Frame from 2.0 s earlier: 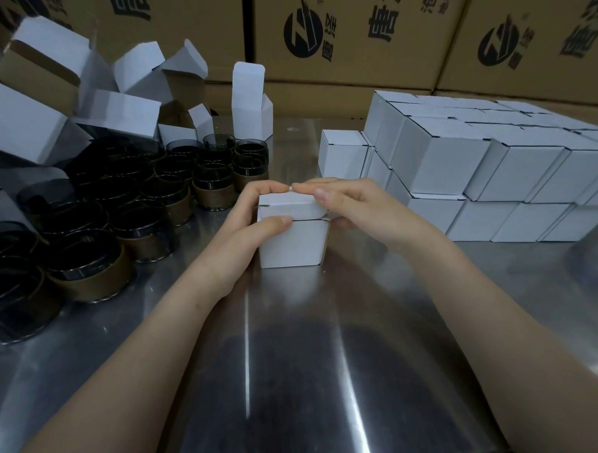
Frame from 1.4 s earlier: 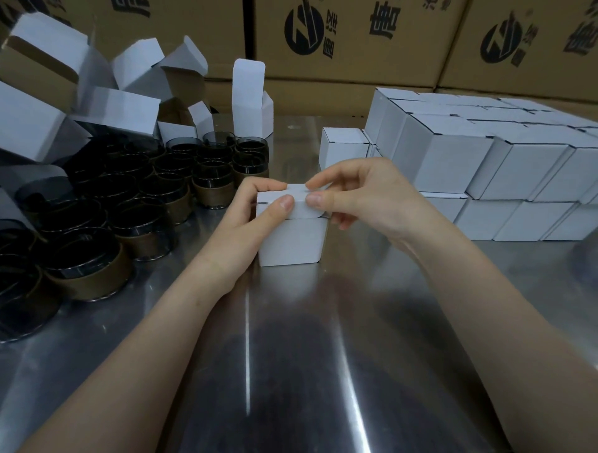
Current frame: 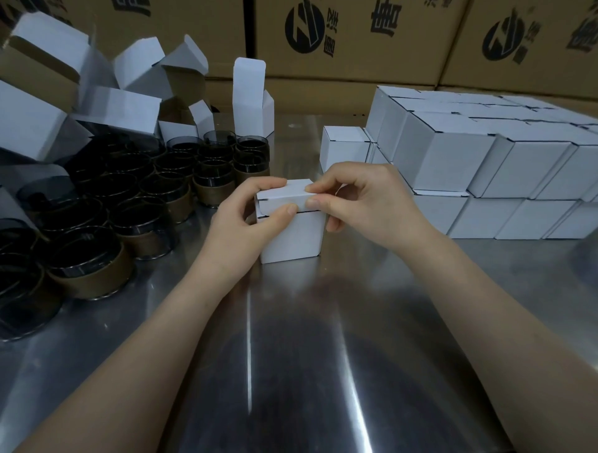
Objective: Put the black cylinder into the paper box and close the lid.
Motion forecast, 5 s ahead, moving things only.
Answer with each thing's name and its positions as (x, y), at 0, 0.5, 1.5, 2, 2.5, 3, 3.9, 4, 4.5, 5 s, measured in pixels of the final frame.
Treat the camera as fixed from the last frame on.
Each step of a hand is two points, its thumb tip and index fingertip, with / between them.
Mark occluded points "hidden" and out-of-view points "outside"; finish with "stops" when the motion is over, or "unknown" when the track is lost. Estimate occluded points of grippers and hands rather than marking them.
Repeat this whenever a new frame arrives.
white paper box: (291, 224) (292, 224) (294, 224) (293, 224) (295, 220) (293, 219) (286, 212) (285, 212) (292, 208) (311, 196)
left hand: (291, 205)/(288, 184) (287, 191)/(292, 191) (284, 198)/(290, 192) (286, 204)/(291, 195) (282, 197)/(270, 164) (275, 200)/(259, 163) (262, 193)/(238, 169) (260, 193)/(237, 169) (278, 188)/(270, 162) (273, 204)/(290, 205)
right hand: (309, 200)/(313, 198) (311, 204)/(312, 199) (336, 205)/(308, 205) (327, 211)/(303, 209) (307, 203)/(301, 170) (307, 208)/(300, 188) (303, 201)/(315, 228) (298, 212)/(292, 219) (307, 220)/(303, 190) (300, 208)/(294, 168)

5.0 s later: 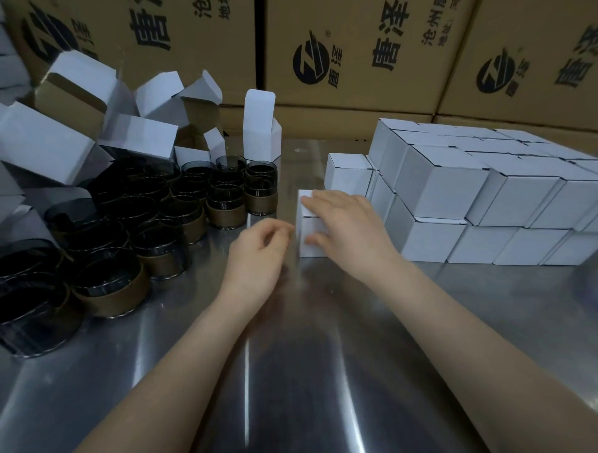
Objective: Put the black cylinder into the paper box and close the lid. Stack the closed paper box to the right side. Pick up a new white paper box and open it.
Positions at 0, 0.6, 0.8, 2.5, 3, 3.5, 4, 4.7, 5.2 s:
white paper box: (320, 222) (347, 196) (351, 191) (360, 185) stops
white paper box: (193, 114) (193, 114) (193, 114) (225, 117) (250, 193) (234, 189) (244, 193) (260, 207) (275, 218)
black cylinder with brown sleeve: (261, 196) (261, 196) (261, 196) (261, 196) hidden hidden hidden (336, 180) (339, 185)
left hand: (282, 229)/(299, 230) (318, 260)/(330, 262) (318, 260)/(330, 260) (272, 238)/(274, 209) (284, 212)/(206, 167) (264, 207)/(199, 184) (272, 212)/(196, 163) (274, 220)/(213, 166) (283, 235)/(257, 173)
right hand: (307, 232)/(302, 195) (349, 198)/(348, 179) (329, 194)/(323, 170) (241, 108)/(252, 94) (295, 179)/(272, 175) (258, 190)/(270, 168) (273, 185)/(266, 179) (344, 184)/(336, 178) (347, 170)/(332, 163)

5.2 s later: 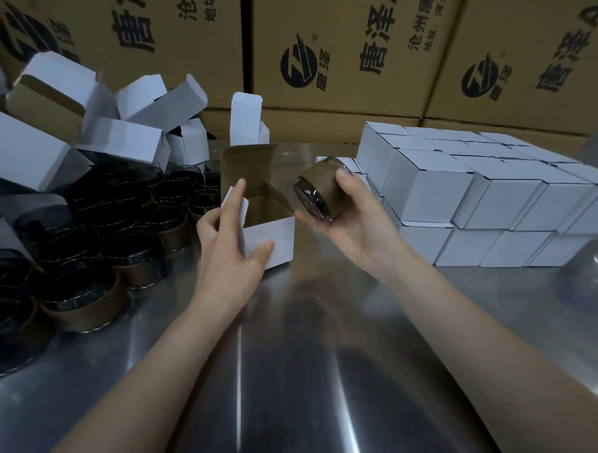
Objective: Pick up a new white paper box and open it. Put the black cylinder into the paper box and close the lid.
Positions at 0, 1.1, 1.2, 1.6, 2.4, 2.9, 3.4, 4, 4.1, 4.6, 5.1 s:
white paper box: (259, 224) (293, 244) (294, 245) (295, 244) (295, 246) (293, 247) (292, 246) (292, 245) (290, 247) (284, 253) (284, 253)
black cylinder with brown sleeve: (323, 190) (301, 197) (305, 197) (302, 206) (297, 216) (291, 223) (292, 227) (292, 227) (292, 227) hidden hidden
left hand: (268, 241)/(240, 178) (297, 257)/(261, 210) (298, 256)/(263, 208) (302, 258)/(269, 207) (303, 261)/(271, 209) (299, 260)/(267, 206) (296, 258)/(262, 205) (290, 237)/(280, 192) (272, 217)/(281, 195) (272, 233)/(241, 194) (269, 228)/(269, 210)
right hand: (332, 174)/(317, 167) (290, 206)/(303, 162) (295, 208)/(306, 162) (292, 219)/(297, 175) (288, 223)/(302, 200) (288, 227)/(294, 207) (301, 196)/(299, 175) (312, 206)/(308, 185) (307, 210)/(305, 186) (295, 224)/(292, 194) (301, 221)/(286, 210)

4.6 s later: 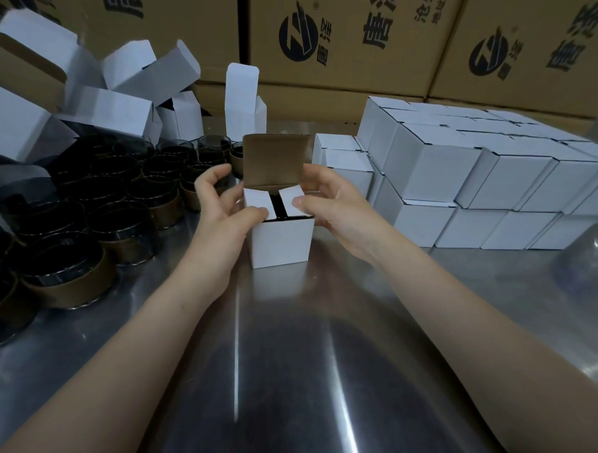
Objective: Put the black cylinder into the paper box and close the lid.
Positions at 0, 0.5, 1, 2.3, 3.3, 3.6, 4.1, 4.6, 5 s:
left hand: (268, 210)/(236, 168) (265, 204)/(265, 185) (252, 196)/(267, 199) (275, 203)/(267, 191) (261, 204)/(264, 193) (262, 207)/(265, 194) (263, 213)/(267, 195) (264, 216)/(272, 199) (272, 208)/(255, 171)
right hand: (292, 200)/(289, 169) (298, 198)/(283, 186) (293, 195)/(280, 190) (286, 206)/(282, 187) (288, 199)/(280, 191) (288, 203)/(281, 191) (285, 210)/(276, 189) (286, 212)/(276, 190) (270, 234)/(261, 193)

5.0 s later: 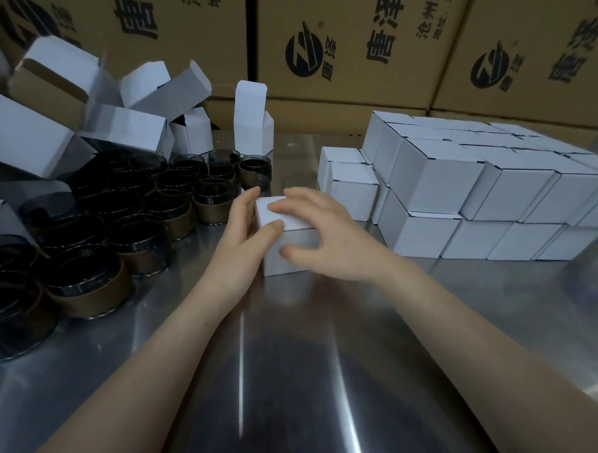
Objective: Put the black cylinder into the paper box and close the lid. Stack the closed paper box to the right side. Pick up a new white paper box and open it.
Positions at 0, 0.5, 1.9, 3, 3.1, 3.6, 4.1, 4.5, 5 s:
white paper box: (287, 236) (323, 226) (365, 210) stops
white paper box: (39, 131) (39, 131) (39, 131) (42, 116) (49, 114) (117, 117) (245, 167) (270, 204) (278, 225)
left hand: (281, 221)/(265, 185) (283, 217)/(278, 200) (249, 212)/(265, 209) (60, 149)/(45, 122) (63, 147)/(56, 121) (121, 157)/(121, 112) (265, 198)/(237, 144) (290, 231)/(246, 164) (272, 211)/(257, 184)
right hand: (279, 246)/(270, 206) (307, 237)/(313, 199) (289, 246)/(272, 221) (285, 247)/(273, 240) (286, 249)/(272, 241) (286, 250)/(272, 243) (297, 213)/(287, 196) (313, 184)/(301, 173) (309, 190)/(306, 180)

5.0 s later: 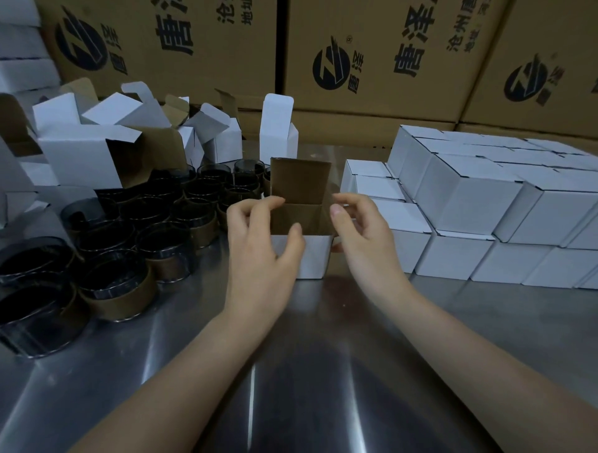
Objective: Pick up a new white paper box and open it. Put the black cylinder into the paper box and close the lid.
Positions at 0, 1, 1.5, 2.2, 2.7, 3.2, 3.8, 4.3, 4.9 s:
white paper box: (301, 238) (304, 234) (312, 245) (322, 244) (320, 245) (326, 245) (336, 255) (330, 265) (322, 250)
black cylinder with brown sleeve: (234, 201) (234, 201) (234, 201) (238, 216) (242, 218) (242, 160) (305, 226) (315, 228) (343, 199)
left hand: (296, 224)/(282, 196) (316, 251)/(279, 190) (328, 260)/(295, 211) (321, 261)/(303, 228) (323, 262)/(303, 223) (330, 257)/(302, 211) (337, 263)/(310, 214) (342, 271)/(308, 205) (336, 269)/(300, 202)
right hand: (334, 204)/(331, 194) (341, 201)/(333, 179) (232, 180)/(226, 172) (235, 214)/(231, 181) (221, 215)/(234, 188) (238, 142)/(247, 132) (318, 215)/(305, 183) (329, 206)/(317, 180) (340, 202)/(353, 155)

